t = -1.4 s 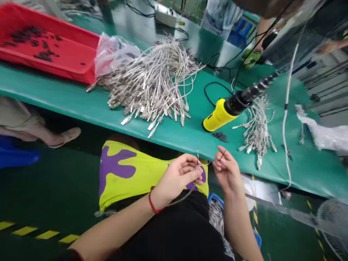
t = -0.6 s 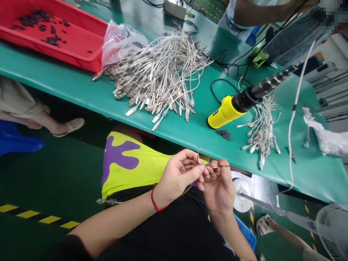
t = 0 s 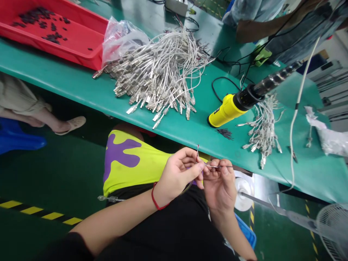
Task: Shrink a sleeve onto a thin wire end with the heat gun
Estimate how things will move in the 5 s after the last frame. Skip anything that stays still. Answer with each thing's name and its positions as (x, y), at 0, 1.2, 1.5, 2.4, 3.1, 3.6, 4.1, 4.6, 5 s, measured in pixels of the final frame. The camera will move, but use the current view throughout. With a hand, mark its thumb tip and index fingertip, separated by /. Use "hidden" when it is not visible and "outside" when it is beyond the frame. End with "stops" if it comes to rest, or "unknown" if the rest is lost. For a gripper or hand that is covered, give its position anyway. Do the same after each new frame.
grey USB cable with thin wire ends: (188, 188) (199, 162) (198, 163) (205, 162) stops
thin black heat-shrink sleeve: (223, 167) (215, 165) (212, 165) stops
right hand: (223, 167)/(223, 165) (216, 165)/(218, 165) (213, 166)/(215, 166) (209, 164)/(214, 163) (204, 163)/(208, 162) (207, 165)/(212, 163) (208, 165)/(212, 163) (207, 165)/(212, 160) (206, 164)/(210, 160)

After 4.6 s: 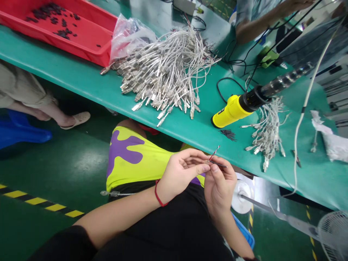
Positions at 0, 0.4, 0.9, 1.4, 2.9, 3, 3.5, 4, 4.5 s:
grey USB cable with thin wire ends: (209, 161) (207, 160) (208, 160) (208, 160) (208, 161) (208, 161) (208, 160) (231, 157) (284, 160)
thin black heat-shrink sleeve: (218, 164) (217, 164) (216, 163) (216, 163) (218, 164) (218, 164) (217, 164) (234, 145) hidden
left hand: (213, 169)/(208, 159) (212, 167)/(206, 159) (212, 168)/(206, 159) (212, 168)/(206, 159) (211, 168)/(207, 159) (212, 169)/(206, 159) (211, 168)/(206, 159) (238, 164)/(224, 149) (307, 173)/(286, 154)
right hand: (211, 165)/(217, 160) (210, 164)/(215, 159) (210, 164)/(214, 159) (210, 163)/(213, 159) (211, 164)/(215, 160) (211, 164)/(215, 160) (211, 164)/(213, 158) (212, 166)/(214, 154) (262, 168)/(255, 160)

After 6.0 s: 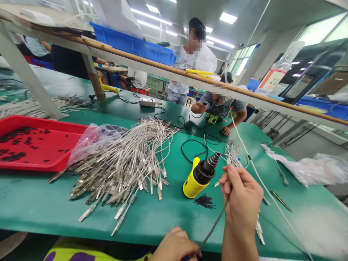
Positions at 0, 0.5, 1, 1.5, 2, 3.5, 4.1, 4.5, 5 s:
right hand: (229, 166)/(225, 169) (224, 163)/(222, 170) (226, 163)/(222, 170) (227, 163)/(224, 170) (230, 163)/(228, 170) (236, 164)/(233, 169) (226, 163)/(223, 166) (228, 164)/(227, 168) (235, 167)/(235, 170)

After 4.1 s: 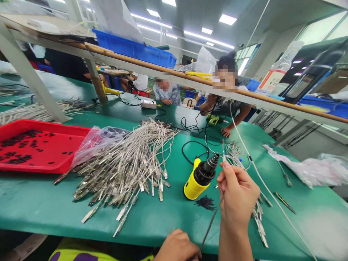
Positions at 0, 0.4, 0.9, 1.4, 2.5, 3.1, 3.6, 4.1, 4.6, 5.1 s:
left hand: outside/(199, 259) outside/(199, 259) outside/(199, 258) (197, 260)/(201, 248) outside/(201, 253) outside/(201, 256) outside/(200, 256) outside/(201, 258) outside/(201, 257) outside/(201, 256)
right hand: (225, 164)/(222, 167) (228, 166)/(226, 169) (235, 168)/(235, 171) (229, 171)/(233, 169) (219, 167)/(221, 165) (216, 172)/(218, 169) (213, 177)/(214, 174) (217, 173)/(219, 170) (217, 167)/(220, 166) (228, 174)/(228, 173)

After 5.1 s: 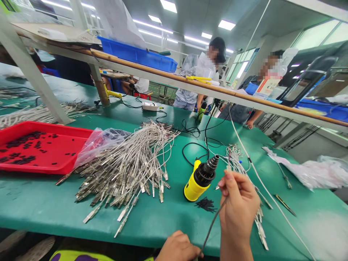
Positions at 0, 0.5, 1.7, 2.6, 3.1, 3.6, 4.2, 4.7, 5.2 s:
grey USB cable with thin wire ends: (211, 225) (211, 221) (220, 231) (206, 216) (203, 217) (227, 236) (221, 232) (219, 228) (220, 227)
left hand: outside/(201, 257) outside/(200, 256) outside/(202, 260) (191, 255)/(192, 254) (189, 254)/(191, 256) outside/(204, 253) (207, 253)/(210, 249) (205, 250)/(208, 249) (204, 251)/(208, 252)

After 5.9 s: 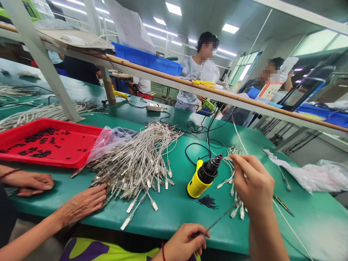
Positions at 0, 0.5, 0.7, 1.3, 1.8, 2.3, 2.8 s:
grey USB cable with thin wire ends: (222, 217) (226, 228) outside outside outside outside outside
thin black heat-shrink sleeve: hidden hidden hidden (189, 239) (187, 248) (186, 246) (191, 250)
left hand: (206, 238)/(211, 241) (208, 247)/(214, 250) (205, 257)/(212, 259) (173, 258)/(174, 251) (172, 252)/(172, 257) (172, 250)/(173, 253) outside

